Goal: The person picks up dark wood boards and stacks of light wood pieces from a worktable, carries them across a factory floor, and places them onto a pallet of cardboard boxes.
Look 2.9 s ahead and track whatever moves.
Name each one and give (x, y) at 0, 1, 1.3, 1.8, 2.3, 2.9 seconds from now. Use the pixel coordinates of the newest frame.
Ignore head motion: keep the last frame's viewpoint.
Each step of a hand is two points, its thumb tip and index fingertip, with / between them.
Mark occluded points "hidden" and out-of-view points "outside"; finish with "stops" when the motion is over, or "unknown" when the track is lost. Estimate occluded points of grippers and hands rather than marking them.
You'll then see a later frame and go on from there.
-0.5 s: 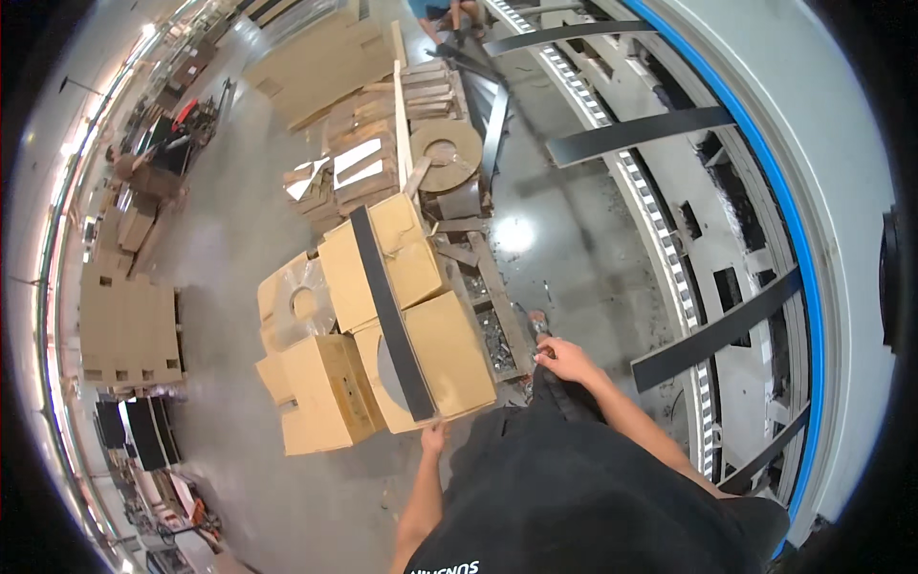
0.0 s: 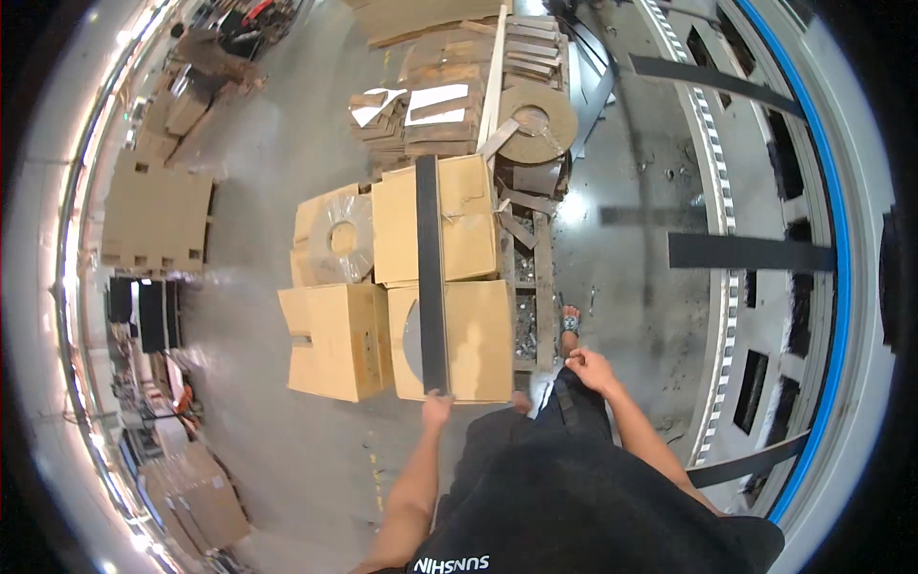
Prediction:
long dark wood board: (430, 276) (434, 265) (433, 266) (419, 273) (421, 267) (448, 317)
left hand: (456, 394)/(438, 390) (459, 377)/(425, 368) (454, 380)/(426, 369) (438, 386)/(411, 377) (435, 392)/(402, 383) (462, 445)/(433, 438)
right hand: (568, 362)/(574, 357) (598, 417)/(607, 413) (601, 404)/(609, 401) (566, 396)/(573, 389) (498, 333)/(504, 328) (437, 354)/(438, 355)

